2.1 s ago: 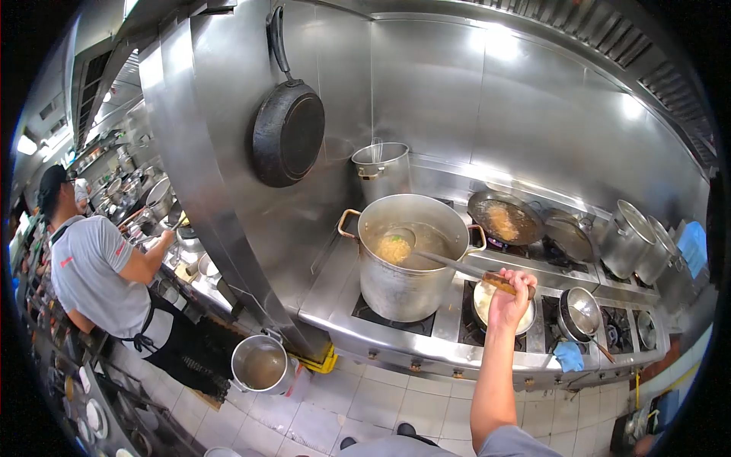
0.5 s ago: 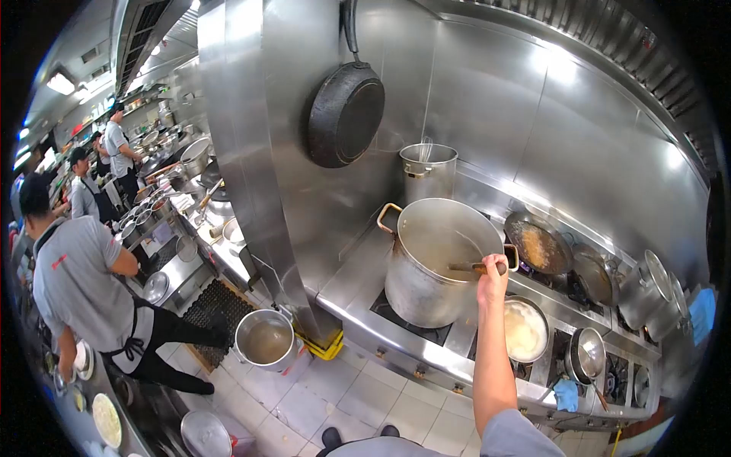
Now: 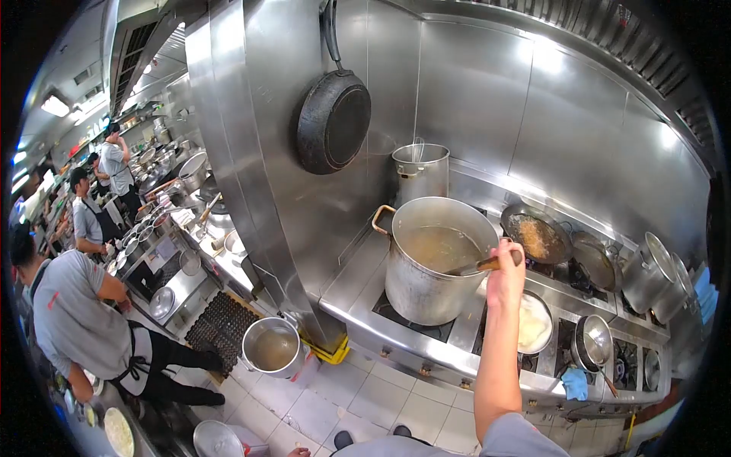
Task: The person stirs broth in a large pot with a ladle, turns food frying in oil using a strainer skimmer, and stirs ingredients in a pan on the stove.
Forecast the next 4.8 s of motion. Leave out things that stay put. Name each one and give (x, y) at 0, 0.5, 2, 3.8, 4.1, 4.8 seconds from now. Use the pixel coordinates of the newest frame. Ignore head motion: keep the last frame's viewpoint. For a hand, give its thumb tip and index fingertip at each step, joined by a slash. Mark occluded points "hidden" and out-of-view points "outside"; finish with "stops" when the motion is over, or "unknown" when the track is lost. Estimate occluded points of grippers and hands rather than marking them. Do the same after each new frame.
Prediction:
right hand: (503, 242)/(506, 250) (530, 294)/(526, 295) (485, 202)/(489, 211) (516, 245)/(511, 251) unknown

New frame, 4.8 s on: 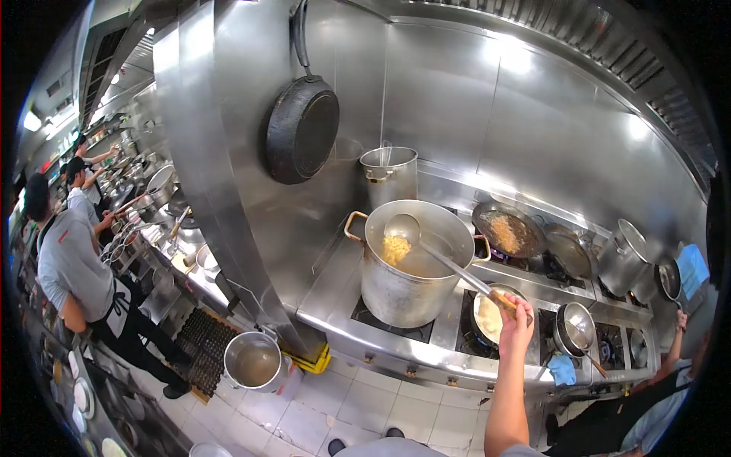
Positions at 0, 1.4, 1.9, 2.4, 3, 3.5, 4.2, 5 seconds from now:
long metal ladle with wooden handle: hidden hidden (432, 274) (439, 278) (449, 283) (445, 263) (455, 246) (440, 275)

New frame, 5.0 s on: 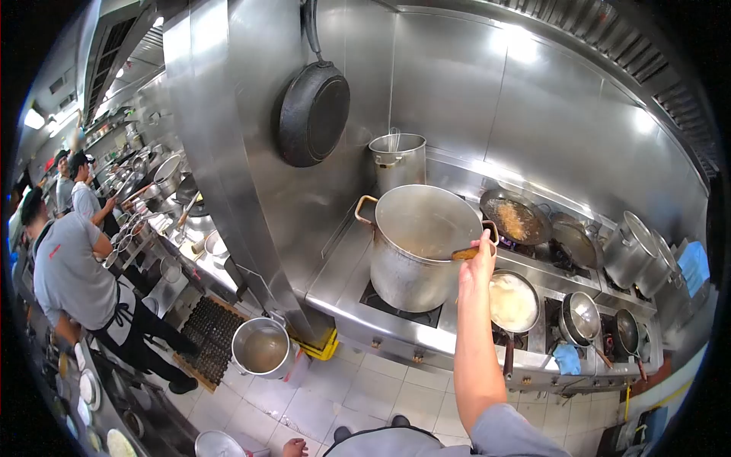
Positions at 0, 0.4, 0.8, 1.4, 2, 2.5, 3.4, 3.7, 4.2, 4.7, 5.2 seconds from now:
long metal ladle with wooden handle: (450, 257) (451, 252) (460, 256) (451, 249) (455, 232) (472, 246) (473, 266) (470, 272) (466, 276) (545, 364) (562, 342)
left hand: (303, 442)/(302, 440) (298, 454)/(298, 452) (292, 435)/(291, 433) (305, 450)/(304, 447) outside (307, 453)/(307, 453) (302, 443)/(303, 442) (316, 432)/(316, 428) (334, 443)/(332, 442) (331, 433)/(329, 432) (346, 430)/(346, 428)
right hand: (489, 229)/(484, 236) (530, 251)/(520, 257) (527, 293)/(519, 294) (466, 306)/(464, 302) (455, 191)/(451, 189) (493, 202)/(489, 209) (488, 335)/(499, 315) (474, 347)/(479, 334) (466, 354)/(472, 350) (511, 424)/(512, 424) (547, 383)/(554, 376)

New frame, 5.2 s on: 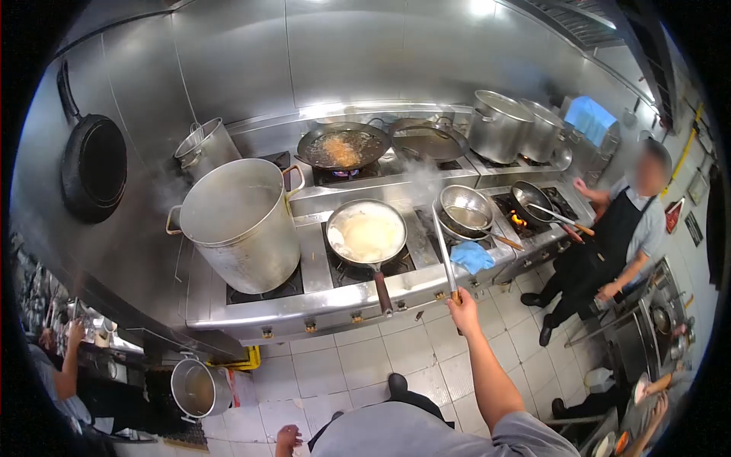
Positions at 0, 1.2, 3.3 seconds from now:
left hand: (296, 425)/(297, 424) (326, 408)/(327, 408) unknown
right hand: (449, 298)/(455, 286) (486, 238)/(485, 240) unknown

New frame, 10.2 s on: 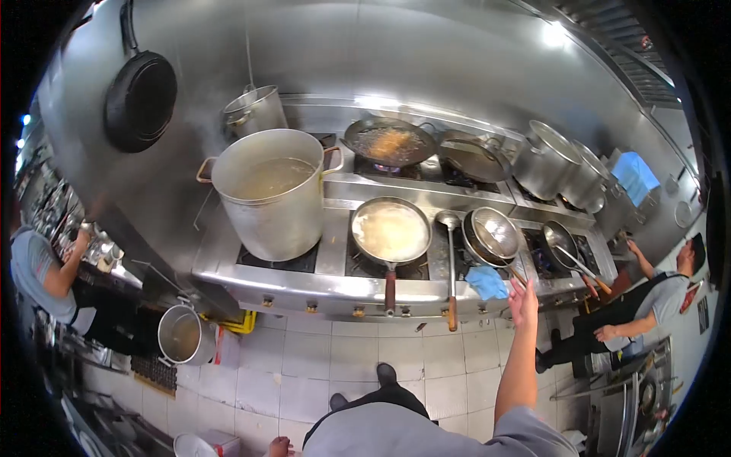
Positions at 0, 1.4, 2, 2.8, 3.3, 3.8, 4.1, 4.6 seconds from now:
long metal ladle with wooden handle: (451, 267) (434, 256) (435, 274) (427, 276) (438, 268) (452, 247) (446, 242) (440, 249)
left hand: (285, 437)/(287, 435) (288, 428)/(288, 426) (301, 442)/(301, 440) (312, 437)/(312, 435) (326, 419)/(325, 418) (352, 370)/(351, 368) (347, 387)/(345, 385) (306, 421)/(306, 422)
right hand: (530, 277)/(520, 277) (449, 291)/(457, 282) (453, 292)/(456, 291) (444, 308)/(434, 297) (450, 311)/(446, 292) (474, 293)/(477, 281) (479, 275)/(479, 260) (474, 277)/(474, 261)

